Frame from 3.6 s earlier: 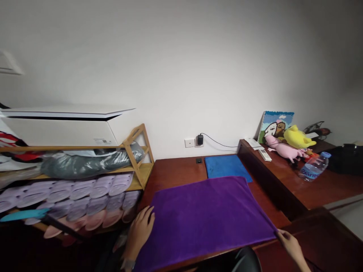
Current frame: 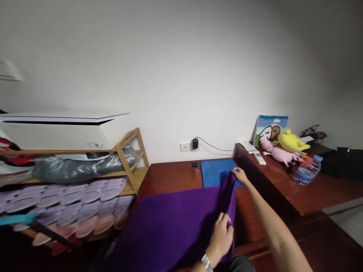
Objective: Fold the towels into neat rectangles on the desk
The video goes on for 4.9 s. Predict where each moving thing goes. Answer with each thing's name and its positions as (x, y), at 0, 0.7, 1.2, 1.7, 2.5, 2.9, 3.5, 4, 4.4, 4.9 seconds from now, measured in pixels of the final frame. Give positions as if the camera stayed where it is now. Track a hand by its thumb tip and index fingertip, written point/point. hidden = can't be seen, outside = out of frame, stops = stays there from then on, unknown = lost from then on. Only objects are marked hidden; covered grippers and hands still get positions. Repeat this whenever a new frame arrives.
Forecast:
purple towel: (179, 227) (150, 248) (148, 248) (126, 246) outside (141, 233) (168, 210) (167, 219) (165, 222) (167, 226)
right hand: (228, 169)/(232, 171) (147, 197)/(143, 198) (146, 203)/(145, 201) (152, 184)/(156, 185) (209, 175)/(211, 173) (202, 175)/(204, 176) (188, 224)/(188, 210) (189, 219)/(195, 207) (189, 205)/(189, 194) (189, 209)/(191, 198)

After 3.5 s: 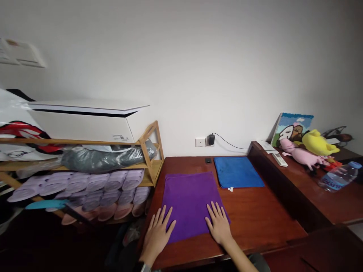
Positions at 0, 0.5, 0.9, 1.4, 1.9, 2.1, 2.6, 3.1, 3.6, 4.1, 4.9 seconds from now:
purple towel: (191, 204) (191, 213) (189, 216) (191, 220) (192, 217) stops
left hand: (172, 222)/(171, 209) (175, 206)/(174, 197) (171, 230)/(166, 222) (175, 216)/(172, 204) (195, 195)/(196, 187) (193, 191)/(192, 183) (183, 189)/(182, 181) (176, 192)/(175, 184) (204, 204)/(204, 194) (172, 208)/(170, 198) (171, 218)/(168, 206)
right hand: (207, 218)/(206, 204) (206, 213)/(211, 202) (205, 199)/(204, 189) (206, 203)/(207, 193) (207, 189)/(210, 181) (207, 188)/(210, 180) (204, 188)/(206, 180) (205, 187)/(208, 179) (207, 200)/(208, 190) (208, 204)/(210, 194) (208, 208)/(211, 197)

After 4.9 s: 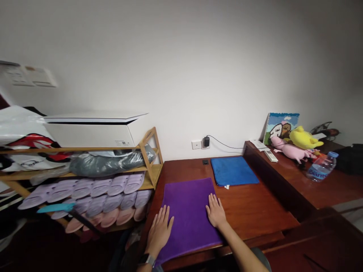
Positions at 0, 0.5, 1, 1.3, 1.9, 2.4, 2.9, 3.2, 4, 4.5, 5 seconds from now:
left hand: (171, 219)/(168, 207) (192, 215)/(191, 204) (168, 229)/(165, 217) (167, 227)/(164, 215) (179, 216)/(179, 205) (171, 218)/(168, 206) (186, 230)/(184, 215) (180, 234)/(177, 219) (177, 213)/(174, 202) (173, 219)/(169, 207) (186, 192)/(186, 185)
right hand: (206, 206)/(209, 197) (207, 213)/(209, 201) (207, 213)/(209, 202) (207, 222)/(210, 208) (209, 222)/(211, 209) (211, 224)/(213, 210) (212, 224)/(213, 211) (207, 212)/(210, 201) (208, 210)/(210, 200) (204, 189)/(207, 182) (204, 190)/(207, 182)

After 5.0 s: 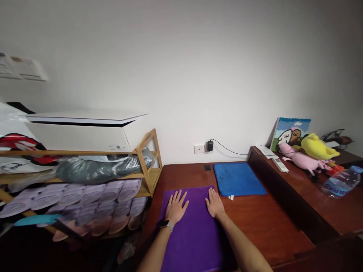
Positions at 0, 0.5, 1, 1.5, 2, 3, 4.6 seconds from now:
left hand: (188, 201)/(187, 192) (188, 200)/(187, 192) (176, 198)/(173, 190) (197, 199)/(196, 190) (169, 208)/(165, 199) (188, 218)/(186, 206) (160, 254)/(160, 234)
right hand: (207, 198)/(210, 189) (206, 194)/(209, 185) (206, 194)/(210, 185) (206, 197)/(209, 189) (207, 199)/(210, 190) (210, 215)/(212, 204) (211, 232)/(213, 217)

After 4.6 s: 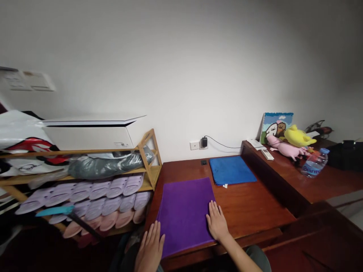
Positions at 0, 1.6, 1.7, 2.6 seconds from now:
purple towel: (186, 214) (187, 212) (189, 210) (234, 161)
right hand: (207, 216)/(209, 205) (232, 232)/(219, 225) (239, 221)/(226, 212) (265, 139)/(262, 140)

